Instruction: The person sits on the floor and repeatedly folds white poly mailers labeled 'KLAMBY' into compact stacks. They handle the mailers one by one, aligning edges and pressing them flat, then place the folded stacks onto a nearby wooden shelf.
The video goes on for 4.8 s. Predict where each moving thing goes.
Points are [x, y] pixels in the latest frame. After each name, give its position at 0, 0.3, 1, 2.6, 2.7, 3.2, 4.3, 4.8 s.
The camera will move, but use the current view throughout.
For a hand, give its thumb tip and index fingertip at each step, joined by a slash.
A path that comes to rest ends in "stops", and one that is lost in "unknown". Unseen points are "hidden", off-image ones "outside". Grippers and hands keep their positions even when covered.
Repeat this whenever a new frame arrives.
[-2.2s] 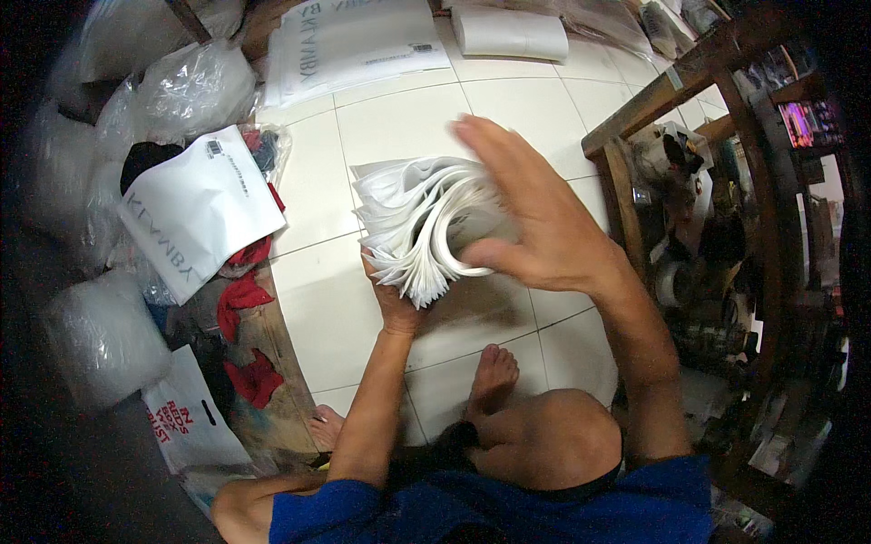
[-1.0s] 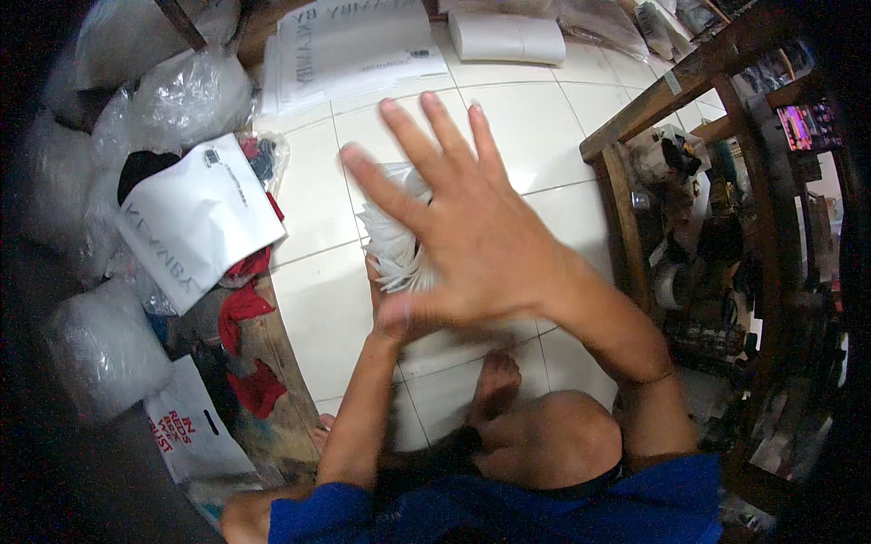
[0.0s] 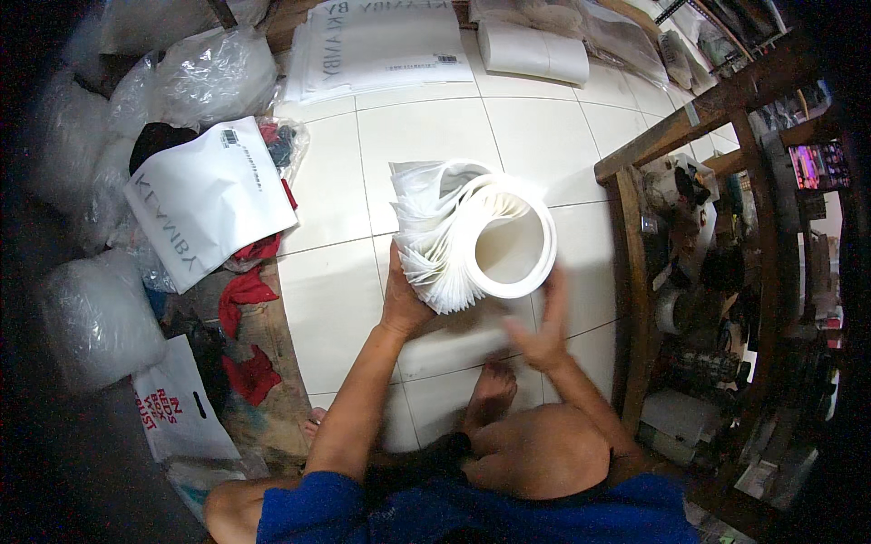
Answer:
stack of white KLAMBY mailers: [470, 235] [474, 244] [445, 257] [467, 265] stops
left hand: [445, 278]/[418, 238] [446, 291]/[419, 257] [390, 270]/[376, 259] [397, 266]/[386, 266] stops
right hand: [503, 319]/[549, 256] [441, 308]/[456, 274] [510, 239]/[511, 231] [414, 272]/[413, 273] [417, 271]/[416, 271] [408, 274]/[409, 269] [424, 271]/[423, 262] [409, 278]/[412, 269]

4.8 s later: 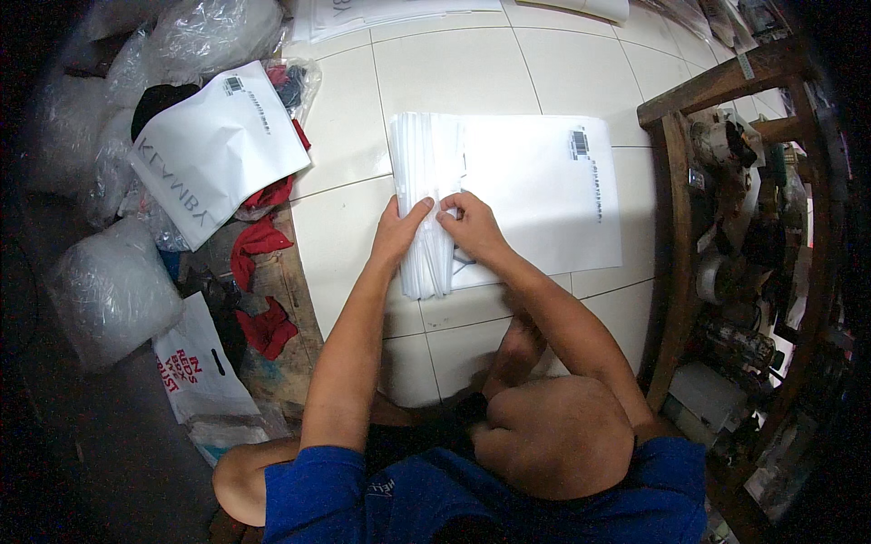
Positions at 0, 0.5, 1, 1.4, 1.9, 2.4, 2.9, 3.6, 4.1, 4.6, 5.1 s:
thin batch of white KLAMBY mailers: hidden hidden hidden hidden hidden hidden hidden hidden [480, 198] [484, 183] [561, 177]
left hand: [427, 201]/[415, 198] [427, 200]/[415, 197] [426, 200]/[414, 198] [425, 200]/[415, 196] [423, 201]/[417, 196] [423, 203]/[416, 197] [424, 203]/[417, 197] [423, 202]/[418, 198] [419, 198]/[380, 187] [504, 173]/[481, 172] [661, 81]/[642, 64]
right hand: [440, 217]/[444, 207] [446, 215]/[446, 204] [451, 212]/[455, 199] [445, 215]/[445, 208] [452, 212]/[452, 200] [443, 219]/[448, 212] [442, 219]/[443, 210] [435, 232]/[439, 218] [484, 219]/[498, 185] [478, 240]/[488, 203] [627, 160]/[610, 149]

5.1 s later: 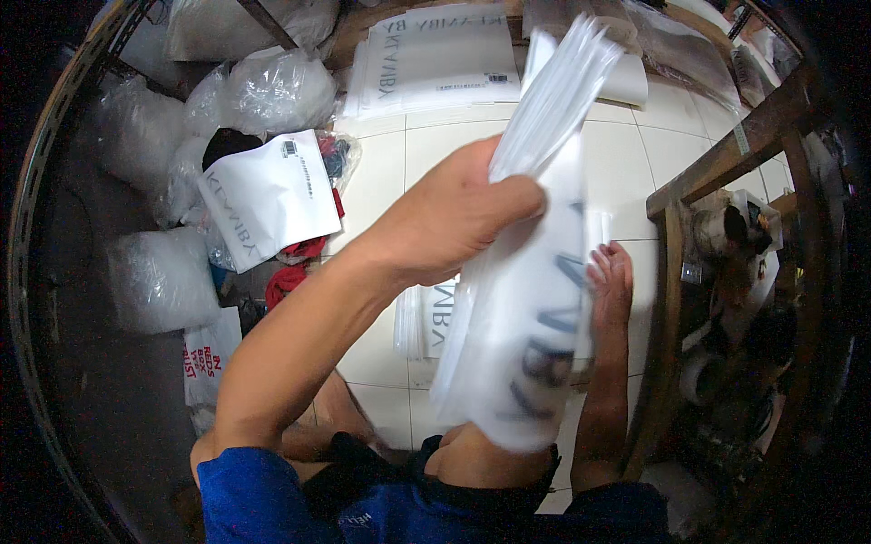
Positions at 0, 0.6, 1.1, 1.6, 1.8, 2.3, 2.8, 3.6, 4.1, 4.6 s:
stack of white KLAMBY mailers: [433, 316] [433, 316] [433, 316] [433, 316] [433, 316] [433, 316] [433, 316] [506, 269] [438, 286] [438, 286]
thin batch of white KLAMBY mailers: [524, 272] [463, 200] [420, 59] [438, 55] [432, 58] [406, 53] stops
left hand: [546, 195]/[557, 174] [402, 164]/[417, 147] [377, 78]/[377, 72] [398, 64]/[388, 49] [395, 67]/[384, 51] [392, 69]/[383, 49] [415, 281]/[392, 249] [457, 257]/[410, 239] [101, 94]/[102, 83] [47, 159]/[51, 172]
right hand: [615, 255]/[606, 243] [593, 270]/[592, 255] [544, 65]/[550, 62] [530, 78]/[542, 57] [527, 83]/[543, 59] [526, 78]/[529, 53] [629, 248]/[646, 240] [605, 261]/[626, 240] [300, 29]/[301, 20] [91, 62]/[86, 69]

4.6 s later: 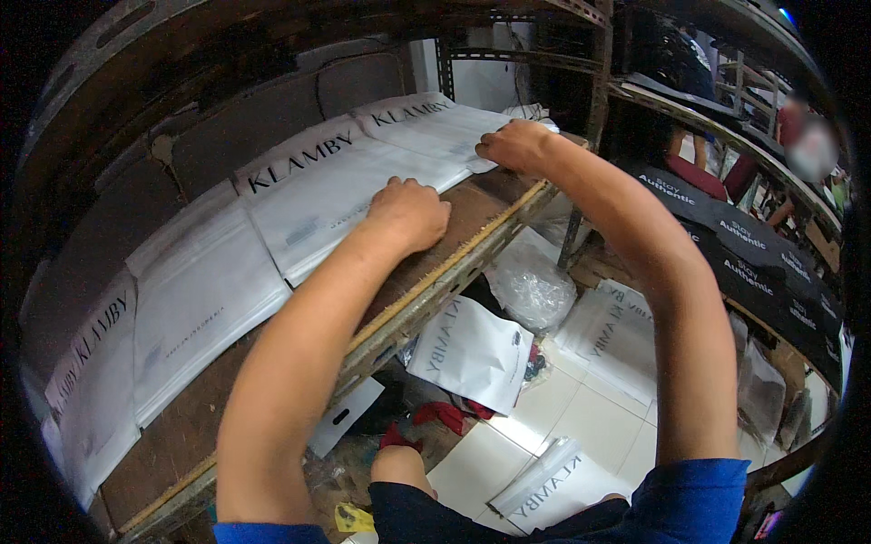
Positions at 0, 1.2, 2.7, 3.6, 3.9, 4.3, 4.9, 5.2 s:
stack of white KLAMBY mailers: [435, 129] [513, 149] [442, 106] [349, 190] [347, 188] [342, 188] [343, 186] [350, 185]
left hand: [444, 206]/[419, 203] [439, 114]/[421, 113] [385, 99]/[387, 88] [265, 188]/[263, 159] [262, 183]/[260, 161] [260, 178]/[258, 155] [266, 181]/[260, 153] [271, 180]/[264, 155]
right hand: [505, 162]/[493, 155] [602, 166]/[584, 146] [526, 141]/[513, 124] [357, 238]/[353, 233] [362, 242]/[364, 242] [352, 233]/[341, 229] [358, 231]/[356, 230] [366, 220]/[350, 214]

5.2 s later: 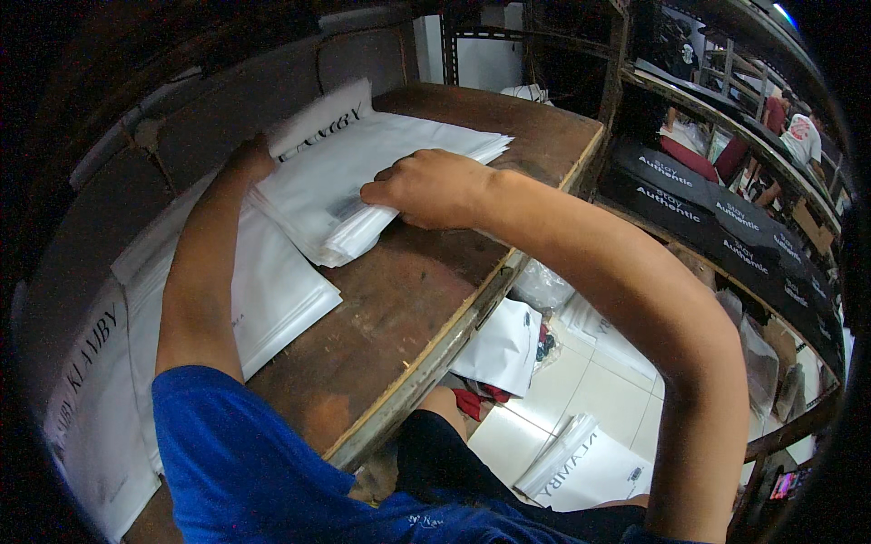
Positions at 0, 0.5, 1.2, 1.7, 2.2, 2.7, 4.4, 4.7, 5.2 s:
stack of white KLAMBY mailers: [365, 166] [342, 155] [667, 206] [641, 380] [688, 397] [638, 478] outside outside [552, 538]
left hand: [265, 165]/[256, 138] [330, 124]/[313, 99] [668, 185]/[667, 171] [715, 400]/[719, 388] [591, 432]/[587, 410] [548, 448]/[563, 447] [521, 524]/[529, 501] [525, 528]/[530, 498] [531, 529]/[525, 493]
right hand: [400, 204]/[380, 198] [419, 162]/[393, 152] [734, 205]/[710, 197] [722, 310]/[707, 312] [736, 400]/[740, 396] [766, 448]/[776, 428] outside outside outside

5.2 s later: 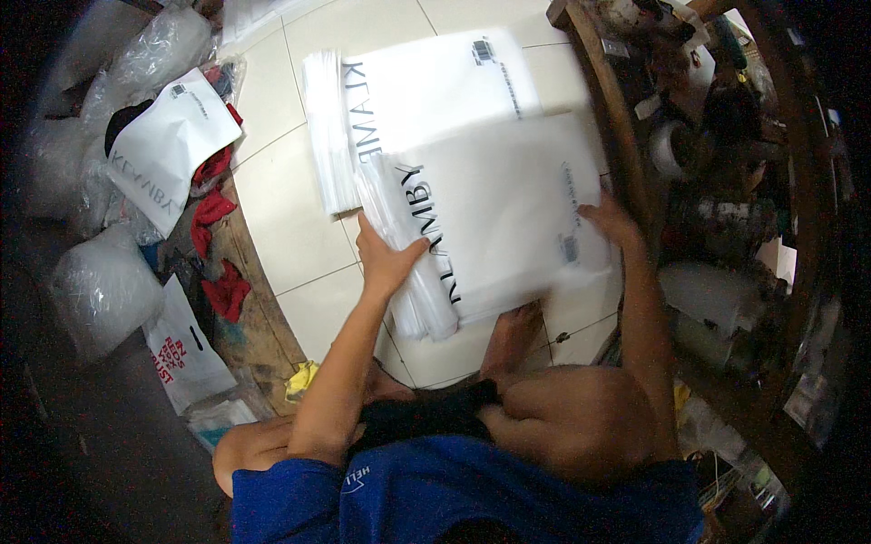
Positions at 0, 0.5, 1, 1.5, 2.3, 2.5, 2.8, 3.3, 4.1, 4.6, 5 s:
stack of white KLAMBY mailers: [487, 220] [485, 223] [451, 228] [460, 230] [443, 221] [492, 252] [512, 243] [466, 247] [468, 235] stops
left hand: [426, 241]/[368, 208] [417, 237]/[358, 215] [410, 241]/[381, 219] [413, 247]/[391, 217] [436, 251]/[382, 218] [453, 270]/[408, 229] [472, 262]/[436, 219] [475, 258]/[436, 206] [469, 252]/[422, 198] [463, 264]/[434, 213] [460, 270]/[422, 221]
right hand: [577, 207]/[588, 185] [581, 208]/[585, 186] [506, 257]/[519, 218] [523, 222]/[534, 203] [493, 238]/[501, 210] [526, 261]/[550, 210] [578, 292]/[590, 174] [448, 353]/[417, 198] [467, 358]/[436, 209] [442, 314]/[396, 122] [436, 308]/[415, 102]

